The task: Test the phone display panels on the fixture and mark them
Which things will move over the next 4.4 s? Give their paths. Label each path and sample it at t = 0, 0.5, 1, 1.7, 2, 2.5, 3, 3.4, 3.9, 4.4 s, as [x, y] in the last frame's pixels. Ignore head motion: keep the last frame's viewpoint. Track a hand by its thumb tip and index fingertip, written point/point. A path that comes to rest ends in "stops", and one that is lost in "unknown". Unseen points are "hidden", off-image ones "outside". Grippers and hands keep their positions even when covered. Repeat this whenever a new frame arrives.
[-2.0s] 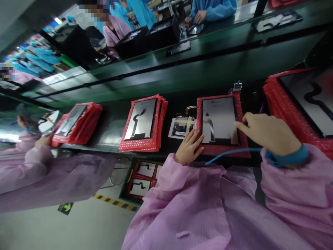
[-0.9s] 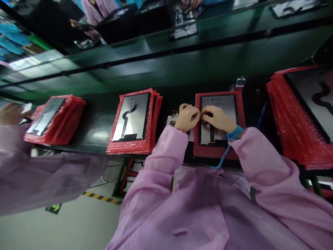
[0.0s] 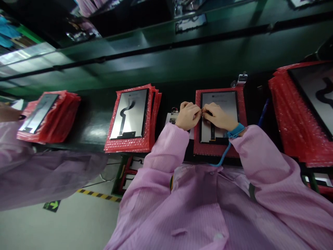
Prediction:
display panel with black flex cable: [219, 118] [219, 118] [218, 118] [220, 115] [221, 107] [157, 101] [128, 115] stops
red bubble-wrap sleeve: [220, 122] [220, 122] [219, 122] [220, 119] [220, 109] [163, 109] [129, 120] stops
display panel with black flex cable: [324, 97] [324, 97] [324, 97] [324, 97] [324, 97] [324, 97] [324, 97] [324, 97] [324, 97] outside
red bubble-wrap sleeve: [319, 104] [319, 104] [319, 104] [319, 104] [319, 104] [319, 104] [319, 104] [319, 104] [319, 104] [329, 113]
orange test ribbon cable: [199, 111] [199, 110] [190, 97] stops
left hand: [200, 111]/[199, 117] [198, 107]/[197, 114] [205, 111]/[197, 91] [210, 122]/[198, 93] [207, 113]/[202, 101] [139, 102]/[144, 107] [111, 120]/[105, 117] [190, 128]/[192, 122] [237, 126]/[240, 126] [257, 121]/[256, 125]
right hand: [203, 115]/[204, 116] [203, 113]/[204, 115] [236, 90]/[239, 90] [239, 81]/[249, 80] [259, 74]/[265, 77] [232, 90]/[233, 90] [222, 99]/[223, 97] [215, 111]/[212, 110] [300, 141]/[313, 133] [320, 144]/[307, 138]

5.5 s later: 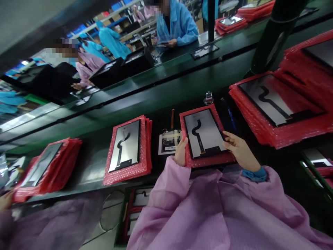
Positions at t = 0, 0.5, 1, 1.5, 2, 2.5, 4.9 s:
orange test ribbon cable: [172, 119] [172, 119] [172, 119] [171, 118] [168, 112] [171, 114] hidden
left hand: [189, 135]/[190, 135] [195, 148]/[191, 134] [182, 130]/[182, 123] [174, 122]/[172, 113] [169, 110]/[172, 113] [170, 110]/[174, 114] [179, 119]/[182, 121]
right hand: [221, 142]/[221, 132] [222, 138]/[220, 134] [210, 127]/[209, 124] [193, 130]/[195, 118] [195, 134]/[195, 119] [193, 135]/[194, 119] unknown

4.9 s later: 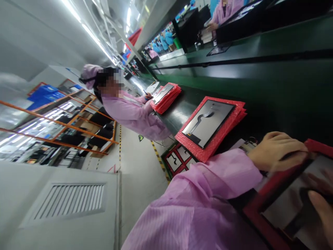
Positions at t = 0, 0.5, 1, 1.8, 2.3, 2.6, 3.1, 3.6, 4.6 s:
orange test ribbon cable: hidden [300, 172] [305, 180] [305, 179] [305, 179] [305, 180] [298, 178] [294, 176] [286, 160]
left hand: [302, 154]/[300, 156] [301, 168]/[290, 171] [296, 177]/[288, 180] [296, 178]/[289, 182] [298, 179]/[288, 181] [301, 181]/[287, 181] [303, 184]/[285, 181] [301, 185]/[289, 182] [250, 178]/[262, 175]

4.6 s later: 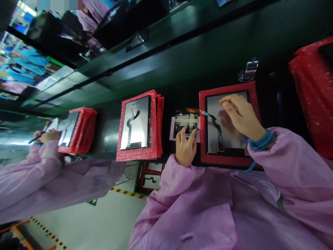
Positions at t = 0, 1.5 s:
display panel with black flex cable: [228, 123] [193, 122]
left hand: [192, 138]/[196, 129] [181, 118]/[192, 114]
right hand: [224, 102]/[218, 105] [192, 161]/[188, 136]

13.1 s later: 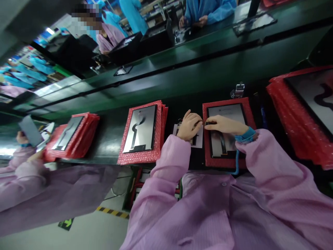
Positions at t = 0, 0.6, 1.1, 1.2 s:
right hand: [202, 127]/[208, 129] [205, 126]/[207, 129] [204, 125]/[208, 129] [207, 121]/[209, 127]

